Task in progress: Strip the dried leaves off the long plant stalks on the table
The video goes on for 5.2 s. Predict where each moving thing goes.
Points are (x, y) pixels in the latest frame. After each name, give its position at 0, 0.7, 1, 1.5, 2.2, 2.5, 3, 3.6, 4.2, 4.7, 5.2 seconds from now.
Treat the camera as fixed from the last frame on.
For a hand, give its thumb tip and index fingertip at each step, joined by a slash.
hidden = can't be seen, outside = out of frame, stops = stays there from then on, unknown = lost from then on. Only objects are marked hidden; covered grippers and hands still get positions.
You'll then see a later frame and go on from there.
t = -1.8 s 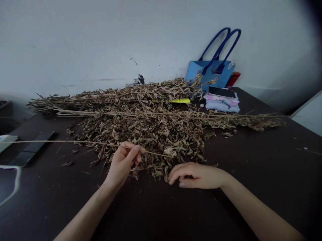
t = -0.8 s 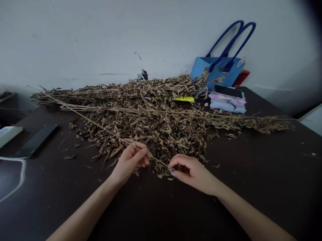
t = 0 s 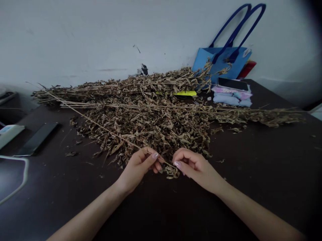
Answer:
left hand: (159, 154)/(160, 159) (174, 175)/(169, 168) (172, 174)/(169, 170) (168, 171)/(166, 171) (165, 162)/(164, 165) (165, 161)/(164, 165) (165, 162)/(164, 166) (165, 162)/(165, 166) (164, 159)/(165, 163) (164, 159)/(163, 162) (165, 161)/(162, 163)
right hand: (176, 164)/(175, 168) (171, 171)/(172, 174) (170, 170)/(173, 175) (169, 171)/(174, 177) (171, 170)/(172, 173) (172, 172)/(172, 173) (175, 168)/(169, 171) (175, 167)/(170, 170) (175, 168)/(171, 169) (177, 164)/(169, 164) (173, 169)/(167, 166)

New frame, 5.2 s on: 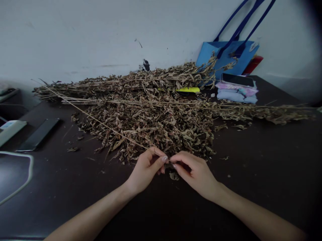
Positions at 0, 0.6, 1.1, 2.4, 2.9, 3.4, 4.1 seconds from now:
left hand: (168, 156)/(165, 159) (171, 162)/(169, 165) (176, 171)/(174, 173) (181, 188)/(190, 182) (183, 188)/(191, 183) (181, 185)/(190, 175) (171, 174)/(180, 161)
right hand: (176, 165)/(170, 162) (180, 165)/(173, 171) (178, 160)/(170, 158) unknown

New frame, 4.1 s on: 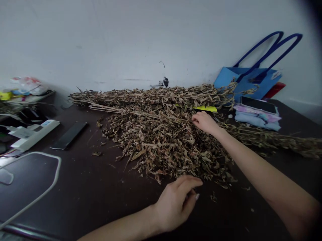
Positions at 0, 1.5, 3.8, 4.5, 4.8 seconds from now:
long dried leafy plant stalk: hidden (198, 119) (251, 18) (204, 144) (199, 146)
left hand: (195, 198)/(205, 186) (170, 132)/(173, 127) (175, 123)/(171, 118) (167, 156)/(171, 153) (161, 151)/(163, 147)
right hand: (194, 121)/(193, 123) (201, 119)/(201, 121) (243, 44)/(235, 45) (233, 153)/(230, 151) (232, 160)/(227, 156)

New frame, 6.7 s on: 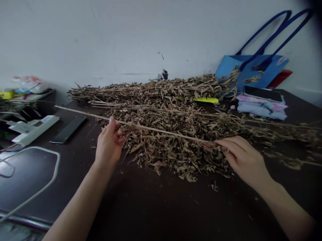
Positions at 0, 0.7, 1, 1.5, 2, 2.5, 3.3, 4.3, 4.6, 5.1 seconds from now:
left hand: (115, 117)/(117, 124) (141, 131)/(138, 129) (137, 128)/(136, 122) (141, 131)/(140, 126) (138, 130)/(137, 122) (135, 133)/(135, 127) (133, 132)/(134, 128) (148, 135)/(149, 132) (147, 141)/(155, 136) (148, 136)/(155, 132)
right hand: (227, 150)/(215, 143) (232, 147)/(220, 140) (232, 147)/(220, 141) (232, 146)/(222, 141) (232, 146)/(222, 141) (233, 146)/(223, 141) (231, 147)/(221, 143) (231, 147)/(220, 141) (231, 146)/(221, 140) (229, 147)/(218, 142)

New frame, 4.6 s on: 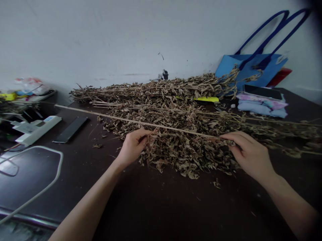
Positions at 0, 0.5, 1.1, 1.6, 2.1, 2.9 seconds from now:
long dried leafy plant stalk: (204, 135) (203, 137) (201, 139) (187, 149) (181, 137) (181, 136)
left hand: (149, 139)/(157, 134) (150, 134)/(156, 130) (164, 145)/(169, 141) (166, 143)/(171, 142) (145, 127)/(148, 130) (140, 125)/(143, 124)
right hand: (232, 143)/(221, 138) (230, 144)/(219, 139) (228, 145)/(216, 140) (207, 159)/(199, 148) (227, 145)/(221, 137) (223, 145)/(219, 140)

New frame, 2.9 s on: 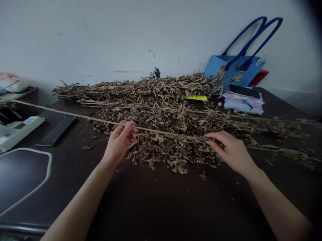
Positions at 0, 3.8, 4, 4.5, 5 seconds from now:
long dried leafy plant stalk: (171, 135) (177, 138) (174, 136) (173, 134) (172, 138)
left hand: (132, 126)/(135, 124) (139, 129)/(143, 129) (138, 128)/(141, 128) (136, 128)/(140, 127) (144, 132)/(148, 132)
right hand: (209, 142)/(205, 137) (224, 132)/(217, 129) (211, 142)/(206, 138) (211, 142)/(208, 143) (206, 145)/(203, 144)

